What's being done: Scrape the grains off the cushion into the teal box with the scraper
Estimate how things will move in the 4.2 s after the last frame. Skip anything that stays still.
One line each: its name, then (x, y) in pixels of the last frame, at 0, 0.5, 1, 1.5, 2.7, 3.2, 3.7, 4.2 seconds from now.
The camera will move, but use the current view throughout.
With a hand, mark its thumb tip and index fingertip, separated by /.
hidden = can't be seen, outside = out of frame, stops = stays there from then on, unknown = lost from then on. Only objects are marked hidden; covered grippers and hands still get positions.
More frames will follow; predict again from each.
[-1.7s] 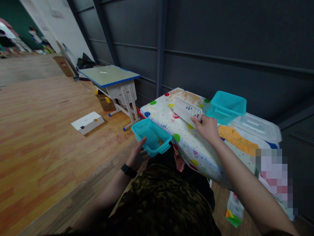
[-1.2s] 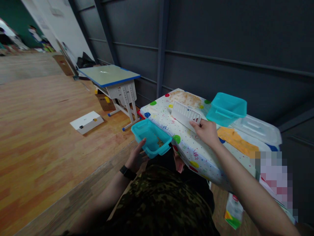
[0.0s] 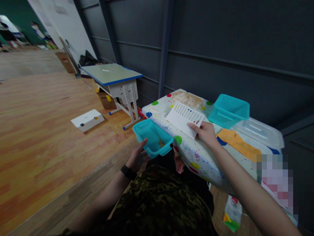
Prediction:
right hand: (187, 123)/(193, 131) (188, 125)/(192, 128) (186, 128)/(189, 130) (188, 125)/(191, 127) (187, 117)/(190, 122) (188, 119)/(189, 122) (186, 121)/(189, 126) (182, 125)/(187, 131)

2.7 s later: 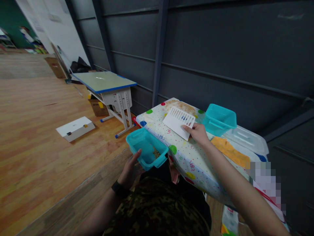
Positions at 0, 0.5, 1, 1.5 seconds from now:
white slotted scraper: (179, 123) (179, 123) (178, 127) (174, 131)
right hand: (181, 126)/(184, 130) (182, 128)/(183, 131) (180, 130)/(182, 134) (177, 134)/(181, 140)

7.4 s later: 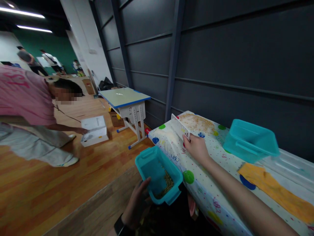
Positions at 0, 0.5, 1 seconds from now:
white slotted scraper: (180, 128) (213, 122) (220, 127)
right hand: (184, 136)/(185, 142) (218, 132)/(218, 136) (223, 136)/(222, 139)

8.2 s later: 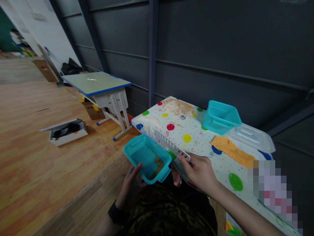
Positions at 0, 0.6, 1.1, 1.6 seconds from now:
white slotted scraper: (169, 146) (175, 134) (173, 142) (175, 141)
right hand: (180, 154)/(179, 166) (182, 138)/(189, 153) (182, 146)/(182, 156) (183, 146)/(185, 157)

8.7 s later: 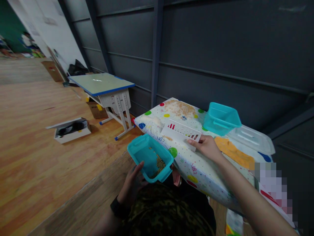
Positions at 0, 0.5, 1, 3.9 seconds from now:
white slotted scraper: (181, 135) (170, 144) (194, 124) (179, 123)
right hand: (186, 139)/(192, 147) (178, 152)/(183, 163) (200, 132)/(202, 140) (187, 128)/(186, 131)

